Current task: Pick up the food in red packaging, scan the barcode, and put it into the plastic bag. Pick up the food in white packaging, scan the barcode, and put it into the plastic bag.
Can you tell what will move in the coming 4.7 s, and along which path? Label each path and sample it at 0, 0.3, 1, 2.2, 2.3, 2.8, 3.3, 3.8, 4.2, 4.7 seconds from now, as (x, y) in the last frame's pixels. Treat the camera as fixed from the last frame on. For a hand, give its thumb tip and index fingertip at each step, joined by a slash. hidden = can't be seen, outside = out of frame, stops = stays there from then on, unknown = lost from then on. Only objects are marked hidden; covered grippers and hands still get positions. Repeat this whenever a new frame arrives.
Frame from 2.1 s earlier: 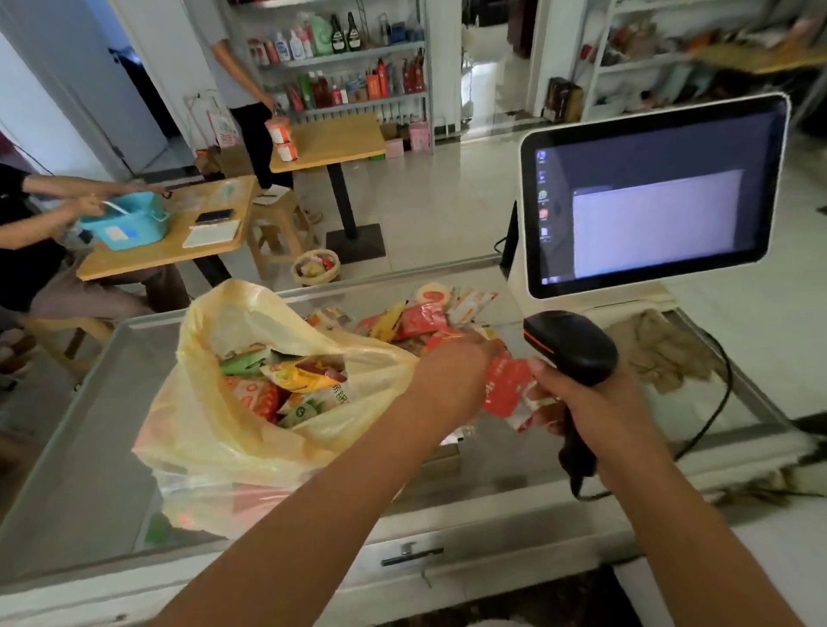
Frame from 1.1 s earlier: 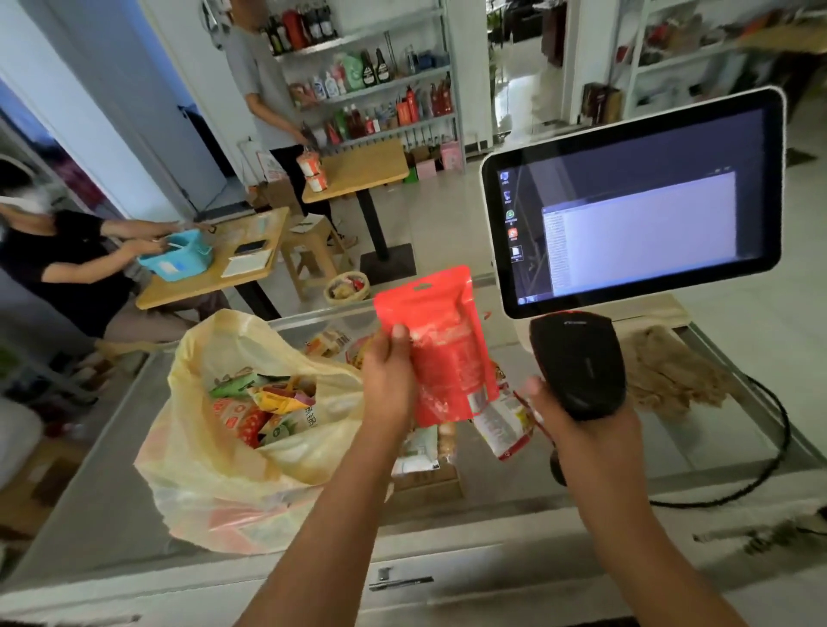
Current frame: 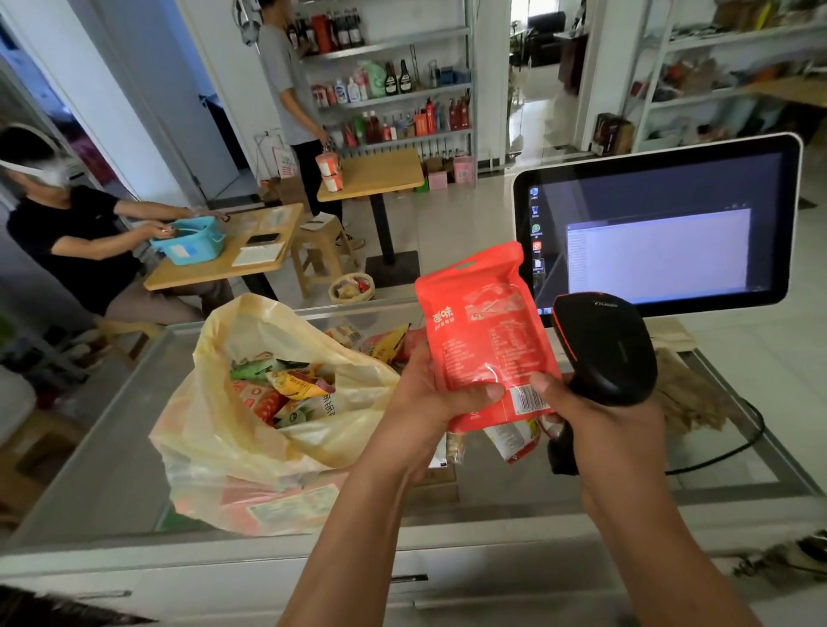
black handheld barcode scanner: (602, 354) (603, 350) (522, 340) (452, 350) (424, 359) (411, 308) (386, 324) (379, 320) (376, 327) (556, 314)
red snack pouch: (488, 339) (487, 324) (423, 204) (300, 252) (232, 274) (326, 349) (312, 400) (297, 389) (267, 407) (245, 400)
left hand: (502, 401)/(467, 338) (511, 400)/(460, 327) (450, 270)/(400, 218) (325, 294)/(302, 266) (273, 316)/(255, 284) (300, 377)/(299, 320) (261, 435)/(273, 365) (277, 415)/(283, 357) (270, 345)/(292, 344) (470, 363)/(482, 360)
right hand: (534, 379)/(557, 362) (537, 372)/(558, 360) (469, 373)/(487, 364) (413, 380)/(426, 372) (389, 387)/(403, 372) (376, 340)/(386, 325) (355, 352)/(367, 344) (350, 349)/(361, 336) (345, 355)/(361, 338) (513, 326)/(522, 348)

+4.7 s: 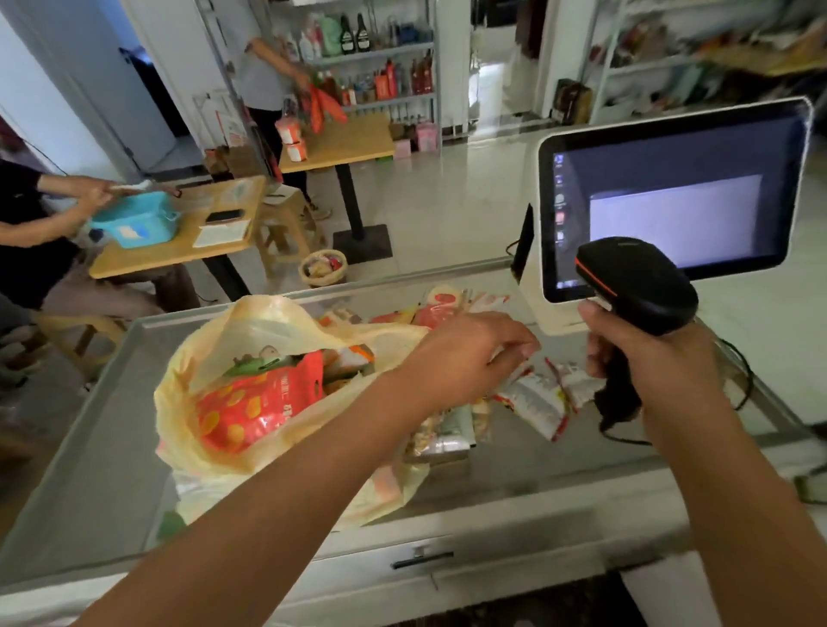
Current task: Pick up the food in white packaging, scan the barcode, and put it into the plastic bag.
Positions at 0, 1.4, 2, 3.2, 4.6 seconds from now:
black handheld barcode scanner: (634, 292) (629, 315) (655, 309) (638, 297) (560, 342)
white snack packet with red edges: (535, 399) (529, 336) (485, 266) (496, 268) (450, 238)
left hand: (523, 346)/(530, 341) (529, 318)/(520, 309) (484, 249)/(471, 240) (512, 251)/(499, 259) (466, 223)/(454, 223)
right hand: (583, 307)/(593, 329) (585, 338)/(597, 322) (612, 331)/(612, 342) (591, 322)/(601, 316) (528, 381)/(543, 357)

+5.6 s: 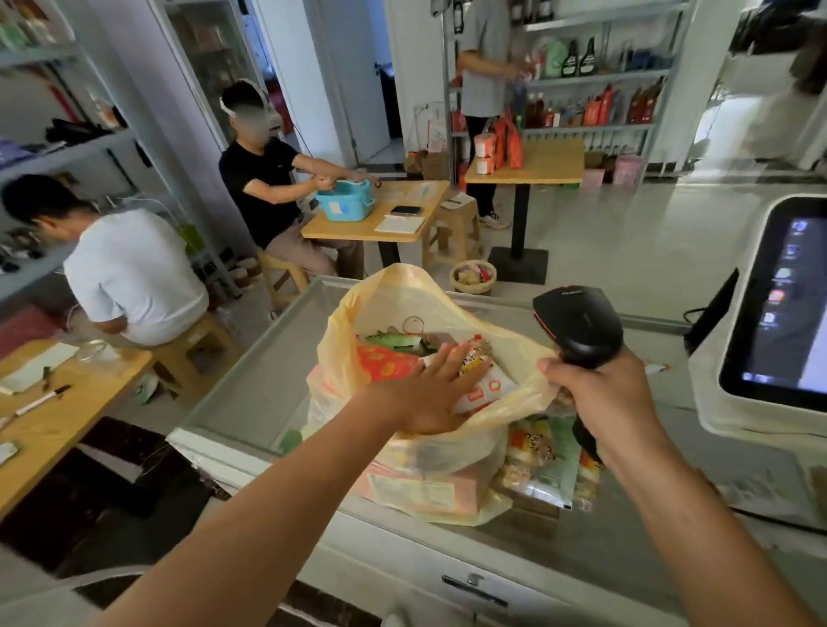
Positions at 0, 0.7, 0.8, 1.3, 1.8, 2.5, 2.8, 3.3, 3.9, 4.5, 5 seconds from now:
black handheld barcode scanner: (579, 331) (670, 363) (732, 381) outside outside outside outside (705, 443) (704, 451) (631, 378) (584, 320)
white snack packet with red edges: (478, 380) (460, 374) stops
white snack packet with red edges: (765, 500) (762, 512) (762, 514) (760, 522) (757, 529) (742, 405) (714, 391) (628, 294) (615, 292) (471, 276) (433, 350)
yellow plastic bag: (420, 398) (405, 395) (405, 395) (405, 395) (405, 395) (405, 395) (405, 395) (405, 395) (405, 395) (434, 412) (427, 399)
left hand: (475, 416)/(486, 361) (593, 374)/(600, 372) (640, 381)/(650, 376) (762, 487)/(769, 471) (803, 576)/(758, 508) (771, 414)/(752, 396) (734, 389)/(726, 378) (644, 302)/(629, 289) (628, 297)/(614, 282) (478, 295)/(459, 277) (406, 360)/(414, 333)
right hand: (534, 361)/(552, 338) (616, 385)/(626, 371) (667, 395)/(681, 380) outside outside (811, 456)/outside (800, 439)/(819, 414) (653, 470)/(687, 455) (657, 475)/(692, 477) (581, 396)/(605, 377) (539, 347)/(561, 326)

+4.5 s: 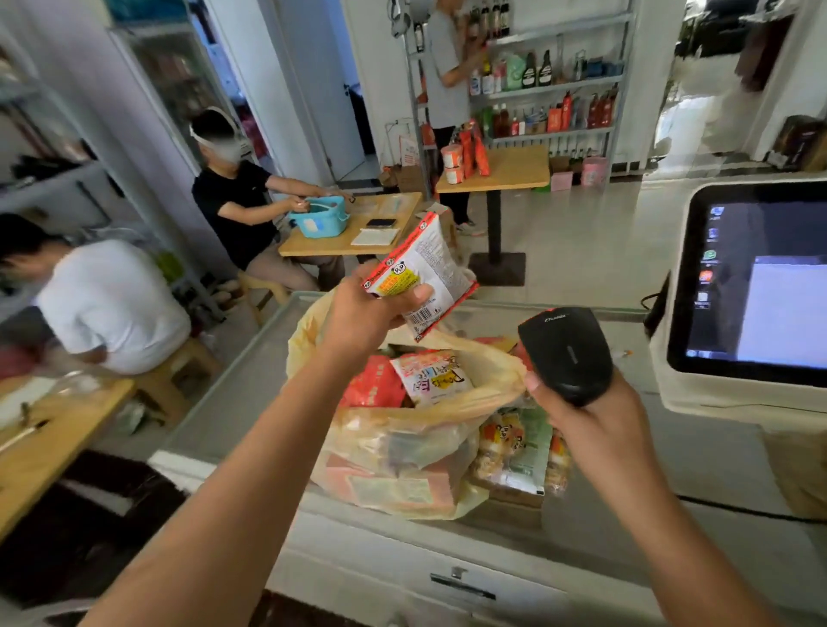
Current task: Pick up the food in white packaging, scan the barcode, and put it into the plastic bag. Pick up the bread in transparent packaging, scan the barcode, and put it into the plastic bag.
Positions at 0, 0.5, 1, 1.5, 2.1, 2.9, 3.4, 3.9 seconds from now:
black handheld barcode scanner: (566, 358) (527, 310) (496, 319) (496, 327) (657, 381) (680, 457) (733, 390) (711, 368)
white snack packet with red edges: (421, 277) (392, 351) (404, 354) (404, 343) stops
round bread in clear wrapper: (499, 443) (499, 443) (499, 443) (499, 443) (531, 430) (575, 413) (618, 379) (601, 367)
yellow plastic bag: (403, 411) (397, 400) (386, 395) (373, 403) (369, 391) stops
left hand: (427, 294)/(411, 279) (372, 363)/(379, 337) (398, 355)/(408, 345) (350, 394)/(376, 347) (554, 395)/(581, 386) (563, 428)/(562, 364) (618, 383)/(616, 355) (578, 352)/(580, 340)
right hand: (523, 379)/(545, 360) (488, 338)/(507, 317) (461, 343)/(484, 321) (463, 354)/(477, 340) (605, 384)/(618, 385) (641, 462)/(644, 468) (666, 396)/(692, 390) (643, 375)/(665, 368)

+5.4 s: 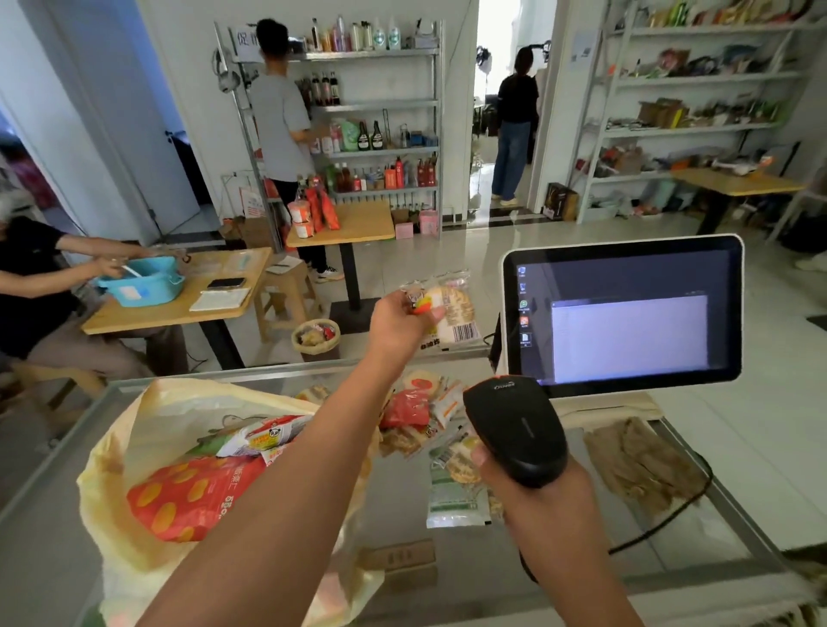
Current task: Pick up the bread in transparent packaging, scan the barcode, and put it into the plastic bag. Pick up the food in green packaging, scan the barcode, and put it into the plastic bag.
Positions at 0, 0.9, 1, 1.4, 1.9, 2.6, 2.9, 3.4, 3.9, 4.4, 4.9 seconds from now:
black handheld barcode scanner: (516, 432) (502, 426) (473, 428) (390, 419) (407, 425) (565, 453) (569, 486) (549, 475) (552, 422) (615, 408) (519, 416)
round bread in clear wrapper: (442, 312) (406, 320) (375, 327) (201, 443) (192, 456) stops
green and white food packet: (455, 491) (455, 491) (455, 491) (455, 491) (455, 491) (455, 491) (455, 491) (447, 470) (481, 468) (522, 412) (444, 302)
yellow plastic bag: (226, 504) (226, 504) (226, 504) (255, 514) (254, 510) (231, 505) stops
left hand: (442, 311)/(435, 301) (404, 325)/(397, 318) (364, 341)/(354, 347) (188, 451)/(198, 413) (272, 423)/(286, 407) (471, 438)/(474, 427) (470, 499)/(420, 468) (459, 492)/(453, 469) (478, 451)/(491, 404) (524, 442)/(513, 404) (444, 319)/(442, 305)
right hand: (471, 454)/(491, 449) (458, 459)/(480, 452) (432, 462)/(450, 454) (354, 445)/(375, 419) (369, 457)/(386, 427) (530, 467)/(543, 485) (538, 499)/(556, 528) (519, 493)/(540, 523) (516, 450)/(538, 434) (555, 420)/(567, 418) (475, 438)/(492, 450)

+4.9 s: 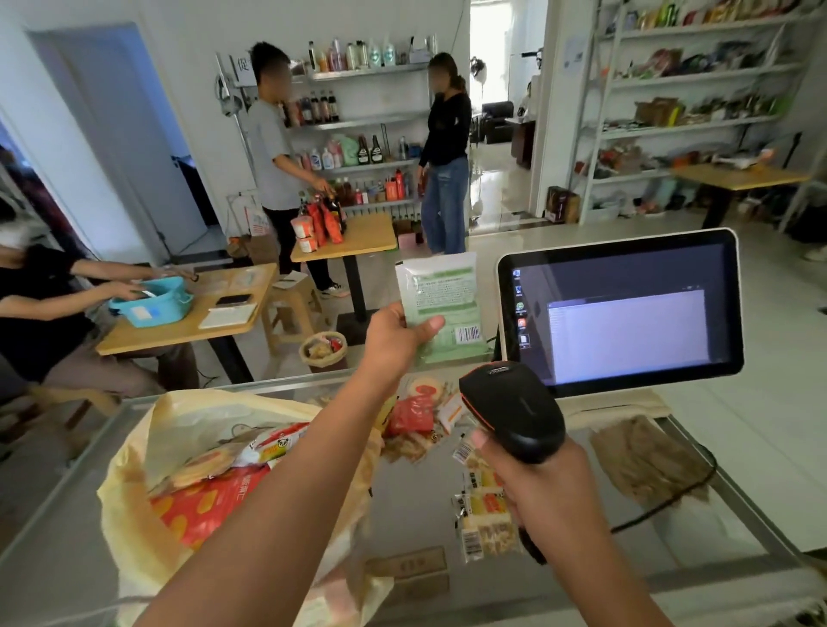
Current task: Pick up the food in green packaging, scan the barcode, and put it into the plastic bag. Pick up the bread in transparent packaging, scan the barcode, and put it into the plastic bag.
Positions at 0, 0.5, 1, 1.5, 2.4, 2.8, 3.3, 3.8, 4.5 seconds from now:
black handheld barcode scanner: (513, 414) (518, 411) (504, 414) (371, 413) (387, 382) (378, 385) (440, 371) (559, 437) (574, 409)
green and white food packet: (442, 308) (438, 307) (417, 309) (228, 411) (218, 472) (202, 472) (212, 471) stops
round bread in clear wrapper: (482, 478) (482, 478) (482, 478) (482, 478) (482, 478) (482, 478) (482, 478) (482, 478) (522, 450)
yellow plastic bag: (239, 515) (239, 515) (239, 515) (249, 530) (260, 512) (254, 514) (242, 509) stops
left hand: (440, 323)/(437, 310) (436, 323)/(435, 307) (414, 328)/(413, 313) (193, 447)/(182, 447) (247, 507)/(245, 474) (238, 543)/(250, 450) (383, 391)/(393, 379) (495, 470)/(498, 452) (490, 455)/(484, 429)
right hand: (471, 437)/(488, 449) (477, 436)/(490, 440) (462, 440)/(478, 446) (347, 448)/(353, 425) (363, 415)/(367, 415) (357, 424)/(362, 419) (407, 386)/(415, 382) (528, 450)/(543, 470) (544, 425)/(551, 450)

